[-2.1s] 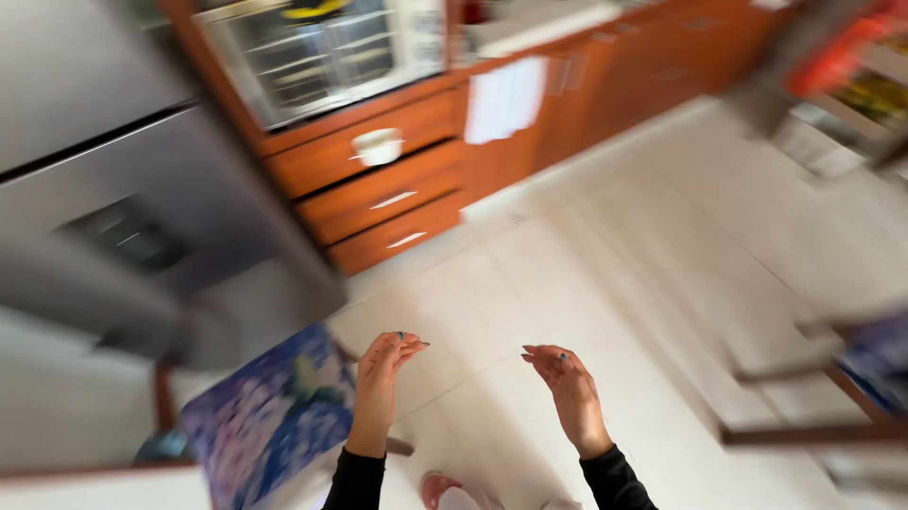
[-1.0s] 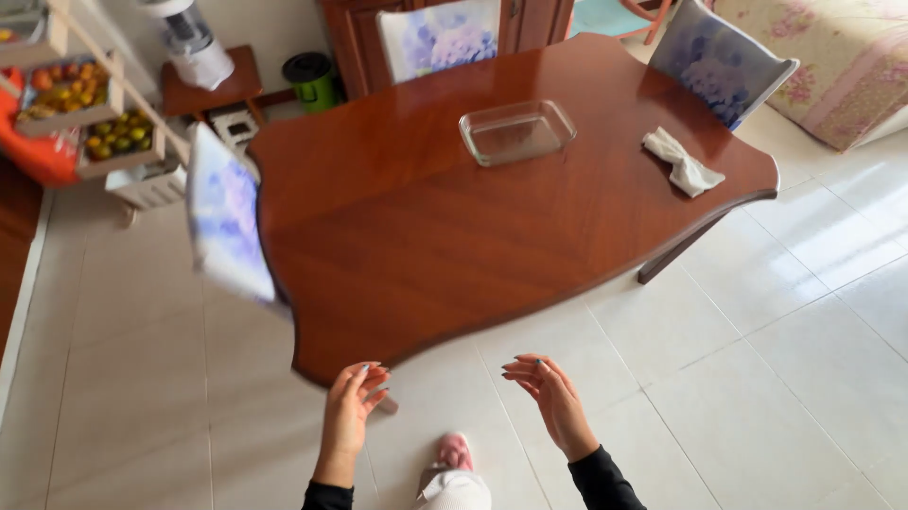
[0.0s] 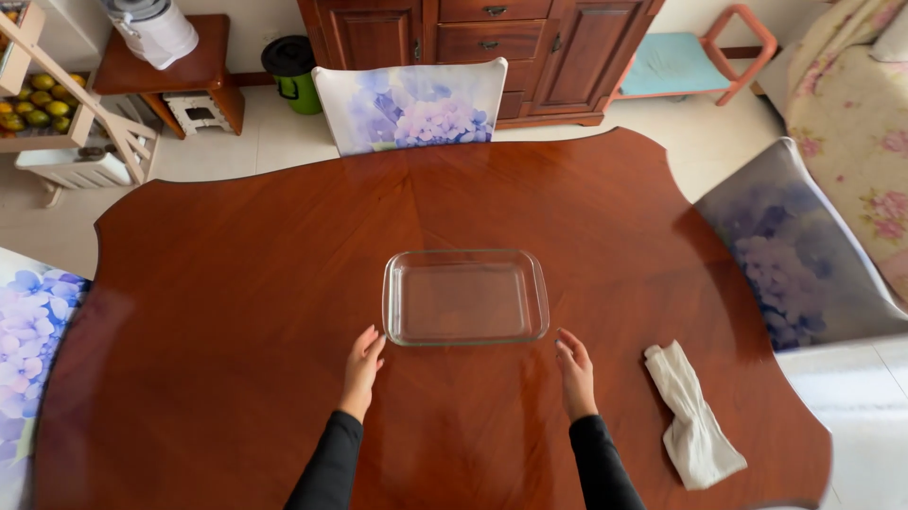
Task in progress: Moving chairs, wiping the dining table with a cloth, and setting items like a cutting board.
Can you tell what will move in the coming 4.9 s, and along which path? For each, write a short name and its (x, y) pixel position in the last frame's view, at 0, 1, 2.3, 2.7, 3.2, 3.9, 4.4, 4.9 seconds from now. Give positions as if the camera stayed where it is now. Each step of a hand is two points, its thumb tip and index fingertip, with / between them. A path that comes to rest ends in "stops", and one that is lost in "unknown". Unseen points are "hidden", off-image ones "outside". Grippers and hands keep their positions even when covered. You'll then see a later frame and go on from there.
clear glass baking dish: (465, 297) (460, 338) outside outside hidden hidden hidden hidden
left hand: (380, 337)/(374, 327) (381, 383)/(365, 349) outside outside unknown
right hand: (561, 342)/(561, 330) (552, 369)/(550, 322) outside outside outside unknown

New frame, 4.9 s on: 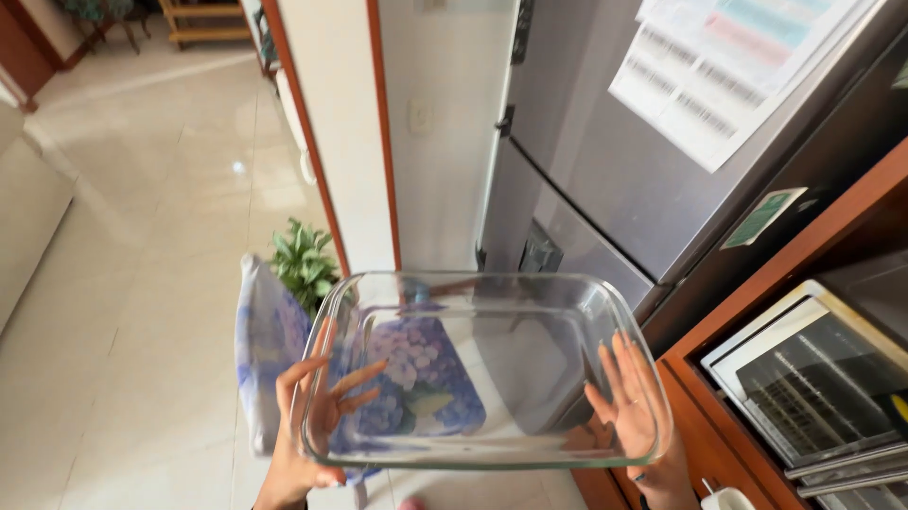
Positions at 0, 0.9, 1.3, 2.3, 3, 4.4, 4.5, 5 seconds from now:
clear glass baking dish: (482, 371) (457, 429) (457, 425) (461, 211) (506, 149) outside stops
left hand: (332, 480)/(319, 350) (321, 475)/(319, 402) (323, 474)/(321, 399) (357, 214)/(356, 185) (410, 96)/(417, 91) outside outside outside
right hand: (635, 467)/(631, 347) (588, 486)/(582, 394) (584, 484)/(582, 391) (558, 250)/(568, 211) (630, 202)/(625, 196) (794, 1)/(801, 65) (781, 0)/(796, 65) (621, 84)/(696, 81)

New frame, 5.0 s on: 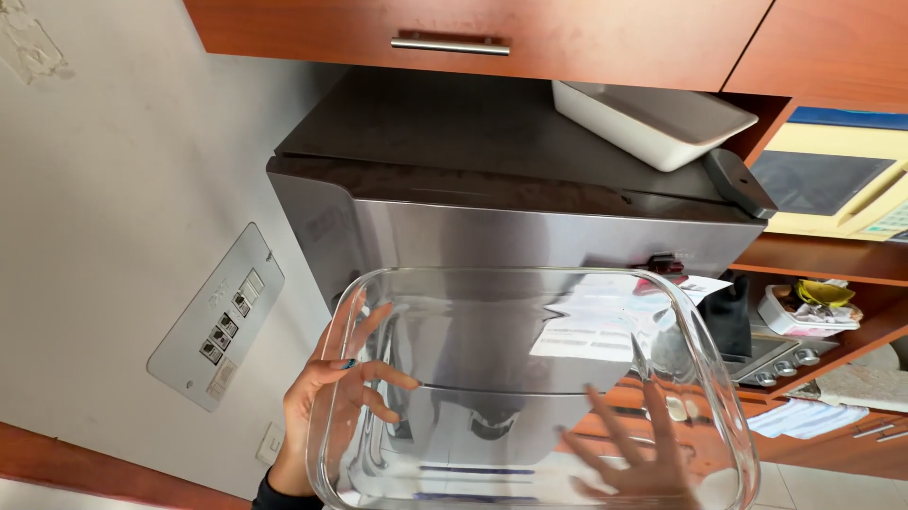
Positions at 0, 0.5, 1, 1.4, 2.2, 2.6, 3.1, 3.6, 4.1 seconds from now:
clear glass baking dish: (525, 390) (544, 375) (560, 345) (566, 339) (543, 346) (552, 328) (537, 265) (497, 164) (481, 103)
left hand: (339, 365)/(360, 294) (360, 361)/(369, 288) (378, 329)/(380, 254) (376, 308)/(387, 248) (337, 415)/(351, 377) (352, 363)/(344, 350) (360, 325)/(337, 222) (358, 183)/(339, 131) (359, 136)/(350, 84)
right hand: (636, 455)/(639, 384) (608, 428)/(594, 365) (636, 433)/(618, 339) (649, 422)/(622, 331) (676, 356)/(658, 325) (727, 371)/(731, 318) (671, 343)/(735, 252) (629, 222)/(666, 157) (591, 167)/(626, 109)

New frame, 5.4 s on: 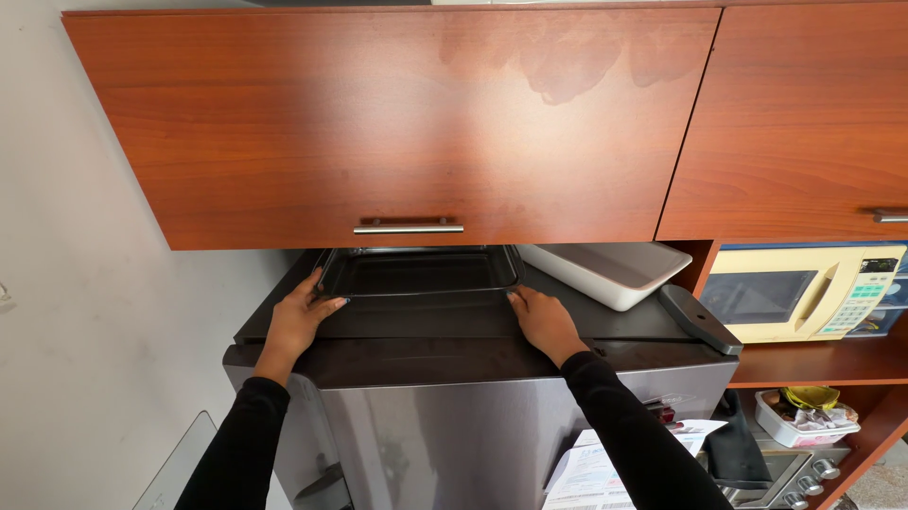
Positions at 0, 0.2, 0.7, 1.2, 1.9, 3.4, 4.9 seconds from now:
clear glass baking dish: (417, 271) (416, 266) (388, 327) (388, 327) hidden hidden hidden
left hand: (342, 302)/(316, 271) (339, 300)/(307, 271) (307, 457)/(300, 424) outside outside outside outside
right hand: (511, 296)/(516, 293) (517, 292)/(518, 285) (525, 420)/(505, 396) outside outside outside outside

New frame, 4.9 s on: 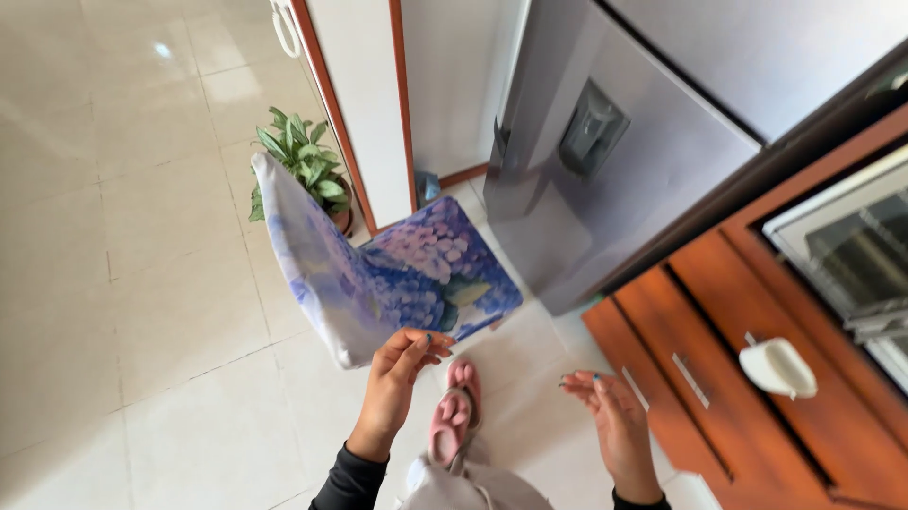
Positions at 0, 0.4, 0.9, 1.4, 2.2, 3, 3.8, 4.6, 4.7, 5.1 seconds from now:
left hand: (420, 340)/(435, 346) (430, 325)/(441, 331) (388, 251)/(402, 259) (348, 224)/(362, 233) (411, 120)/(424, 129) (393, 128)/(408, 136) (400, 131)/(413, 141) (448, 141)/(459, 152) (480, 145)/(489, 157) (540, 158)/(550, 170)
right hand: (601, 385)/(580, 378) (587, 353)/(566, 350) (525, 296)/(506, 297) (484, 277)/(468, 280) (500, 147)/(483, 154) (497, 155)/(480, 160) (512, 175)/(494, 176) (554, 195)/(535, 196) (584, 200)/(563, 200) (666, 217)/(641, 215)

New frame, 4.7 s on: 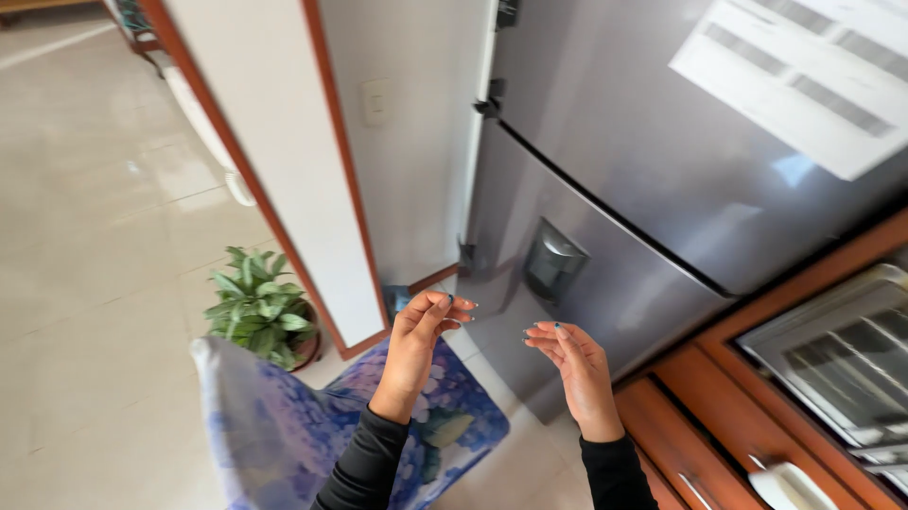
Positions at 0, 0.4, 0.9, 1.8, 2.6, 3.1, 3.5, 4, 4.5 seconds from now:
chair with blue floral cover: (348, 418) (348, 418) (348, 418) (348, 418) (357, 387) (358, 419) outside outside outside
left hand: (442, 300)/(455, 309) (510, 307)/(522, 316) (487, 316)/(500, 325) (255, 330)/(268, 339) (267, 312)/(276, 311) (303, 331)/(310, 344) (311, 403)/(310, 411) outside outside
right hand: (563, 330)/(541, 329) (653, 343)/(626, 340) (625, 344)/(600, 341) (387, 384)/(374, 381) outside outside outside outside unknown

